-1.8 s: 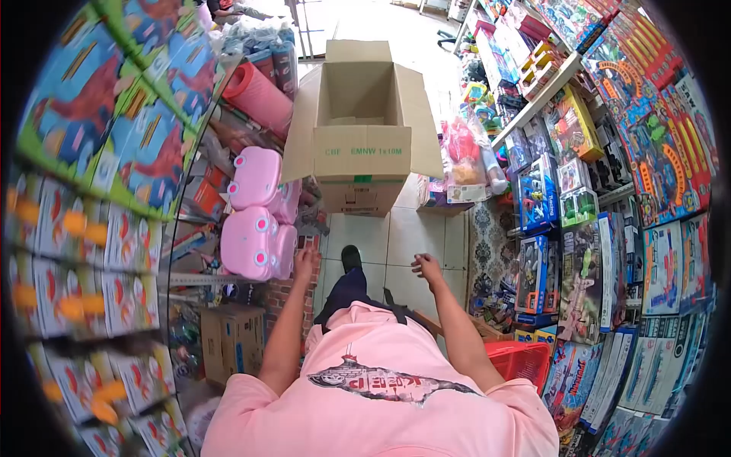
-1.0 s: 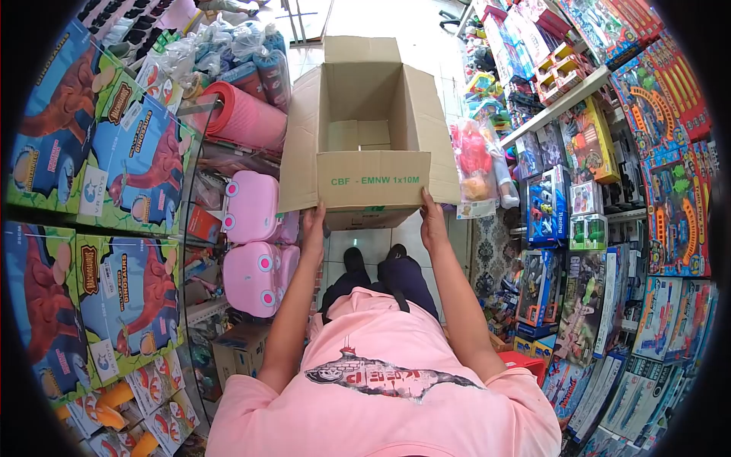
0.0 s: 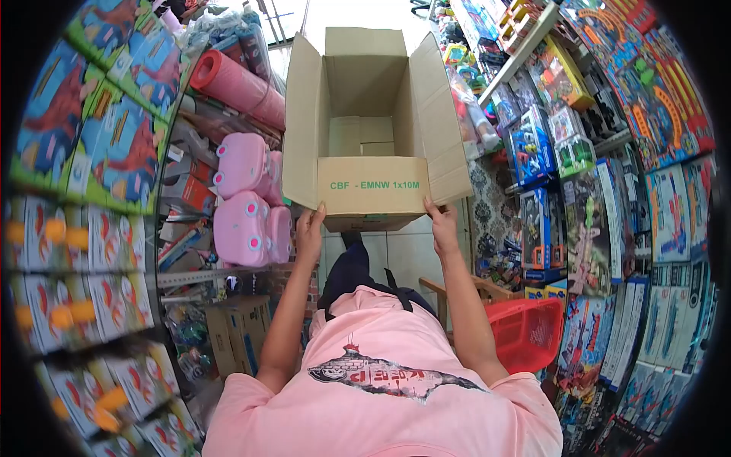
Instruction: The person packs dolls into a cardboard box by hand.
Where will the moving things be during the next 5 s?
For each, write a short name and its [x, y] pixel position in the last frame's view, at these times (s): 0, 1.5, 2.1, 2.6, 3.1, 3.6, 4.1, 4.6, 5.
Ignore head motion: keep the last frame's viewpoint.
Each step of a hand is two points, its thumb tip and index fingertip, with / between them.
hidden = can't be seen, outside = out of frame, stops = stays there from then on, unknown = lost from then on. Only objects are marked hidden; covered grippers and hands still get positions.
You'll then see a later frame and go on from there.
cardboard box with green tape: [370, 137] [358, 419] outside outside outside outside outside outside outside
left hand: [322, 208]/[325, 204] outside outside outside outside outside outside outside outside
right hand: [427, 199]/[426, 193] outside outside outside outside outside outside outside outside

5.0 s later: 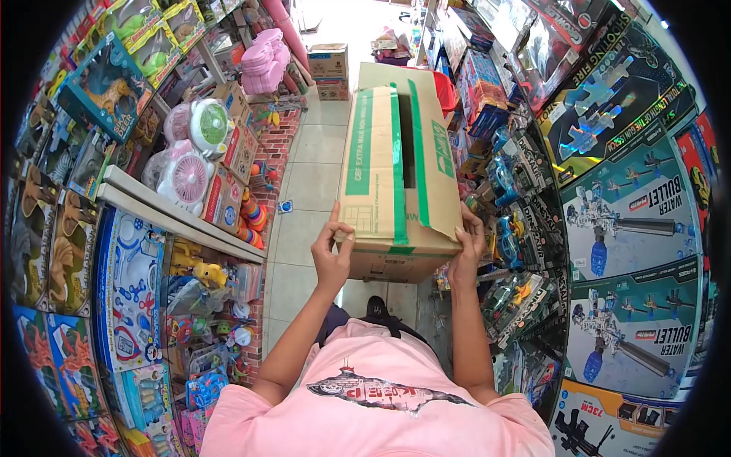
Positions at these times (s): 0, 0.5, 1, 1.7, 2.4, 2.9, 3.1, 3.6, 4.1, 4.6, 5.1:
cardboard box with green tape: [400, 177] [412, 178] [413, 187] stops
left hand: [350, 236]/[349, 232] [365, 232]/[354, 213] [357, 248]/[355, 241] [311, 327]/[306, 329] [294, 305]/[292, 309] [254, 313]/[255, 318] [247, 319]/[247, 315] [244, 275]/[246, 279] [247, 211]/[249, 218] [273, 157]/[272, 162] [359, 77]/[358, 85]
right hand: [458, 229]/[463, 212] [454, 241]/[457, 227] [479, 250]/[467, 238] [426, 329]/[424, 332] [399, 318]/[401, 318] [359, 311]/[362, 314] [344, 302]/[347, 306] [340, 279]/[345, 284] [337, 179]/[339, 184] [349, 167]/[350, 173] [385, 139]/[380, 144]

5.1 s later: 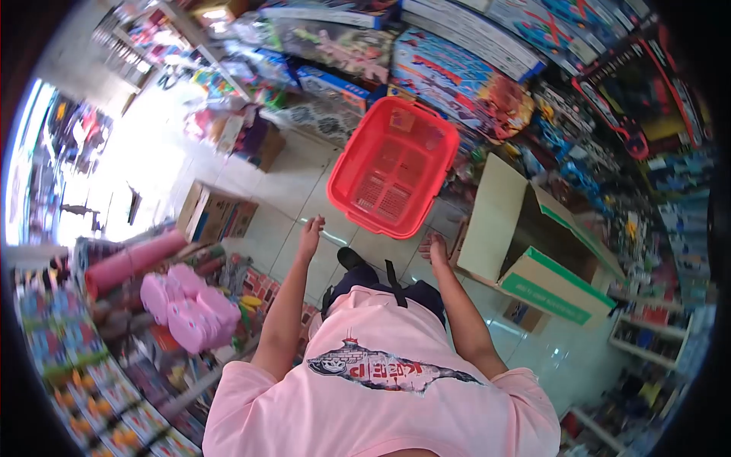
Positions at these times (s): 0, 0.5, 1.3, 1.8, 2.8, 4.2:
red plastic basket: [393, 168] [395, 166] [273, 232] [266, 250] [189, 218] [175, 214]
left hand: [320, 218]/[323, 221] [342, 195]/[340, 181] [279, 286]/[271, 281] [281, 298]/[277, 295] [194, 261]/[190, 262] [251, 263]/[262, 270]
right hand: [432, 231]/[425, 235] [412, 220]/[418, 211] [324, 234]/[320, 232] [304, 247]/[304, 243] [208, 212]/[208, 206] [249, 164]/[261, 169]

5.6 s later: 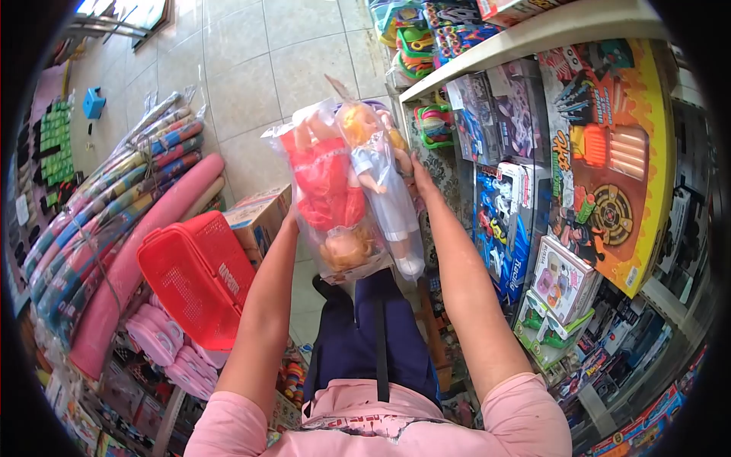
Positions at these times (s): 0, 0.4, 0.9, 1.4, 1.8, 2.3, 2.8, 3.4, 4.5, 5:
purple basket of bagged toys: [377, 143] [387, 154] hidden hidden hidden hidden hidden hidden [412, 442] [412, 442]
bagged doll in red dress: [328, 192] [321, 215] [305, 373] [312, 431] [343, 440] [398, 446] [404, 449] outside outside outside
bagged doll in blue dress: [379, 183] [378, 210] [371, 378] [367, 430] [389, 435] [431, 440] [434, 443] outside outside outside
right hand: [412, 151]/[405, 161] [411, 184]/[404, 182] [404, 374]/[392, 353] [392, 430]/[381, 416] [409, 429]/[403, 425] [445, 435]/[444, 422] [453, 431]/[450, 422] [433, 453]/[454, 437] outside outside

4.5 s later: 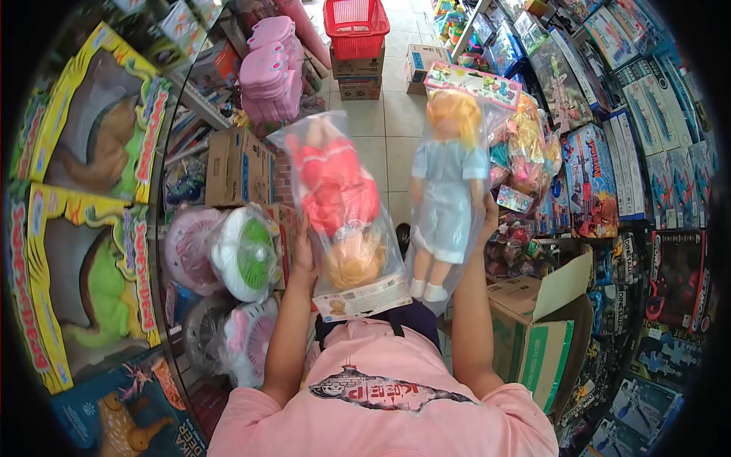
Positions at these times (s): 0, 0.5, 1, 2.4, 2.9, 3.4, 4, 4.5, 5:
cardboard box with green tape: [537, 337] [537, 337] [537, 337] [537, 337] [537, 337] [537, 337] [537, 337] [537, 337] [534, 363]
bagged doll in red dress: [339, 206] [343, 292] [351, 372] [466, 431] [491, 430] [497, 437] [507, 431] [496, 425] [484, 420]
bagged doll in blue dress: [448, 194] [454, 290] [460, 379] [593, 446] [563, 394] [558, 374] [560, 430] [503, 455] [459, 431]
left hand: [304, 213]/[314, 201] [329, 312]/[332, 290] [344, 396]/[346, 372] [469, 444]/[461, 427] [493, 441]/[482, 430] [503, 444]/[491, 434] [508, 443]/[494, 429] [487, 456]/[481, 430] outside/[444, 435]
right hand: [492, 199]/[470, 176] [493, 286]/[468, 266] [494, 378]/[470, 358] [583, 446]/[606, 433] [563, 390]/[580, 374] [560, 368]/[574, 351] [564, 425]/[576, 413] outside [544, 412]/[553, 397]

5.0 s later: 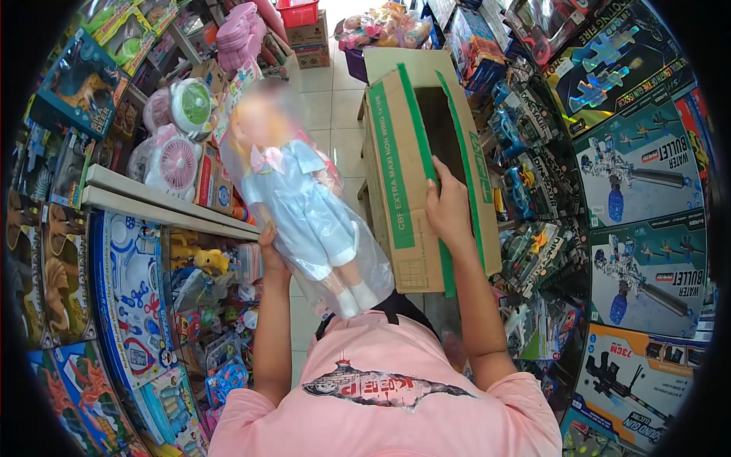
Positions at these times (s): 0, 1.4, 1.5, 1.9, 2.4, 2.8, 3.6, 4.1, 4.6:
cardboard box with green tape: [432, 177] [445, 171] [453, 171] [471, 166] [471, 166] [471, 166] [471, 166] [460, 162] [418, 168]
bagged doll in red dress: [326, 177] [380, 165] [381, 167] [384, 177] [365, 200] [348, 197] [358, 173] [385, 167] [353, 165]
bagged doll in blue dress: [299, 203] [347, 197] [371, 192] [430, 188] [413, 189] [392, 199] [398, 204] stops
left hand: [268, 225]/[280, 206] [316, 205]/[329, 194] [342, 199]/[353, 189] [407, 182]/[392, 169] [353, 212]/[361, 207] [335, 212]/[347, 205] [345, 184]/[352, 182] [372, 173]/[374, 168] [347, 162]/[348, 157]
right hand: [430, 182]/[437, 159] [441, 191]/[447, 170] [466, 187]/[474, 168] [444, 185]/[457, 168] [416, 170]/[413, 169] [410, 210]/[403, 192] [411, 187]/[408, 174] [479, 178]/[499, 154] [468, 193]/[490, 176]

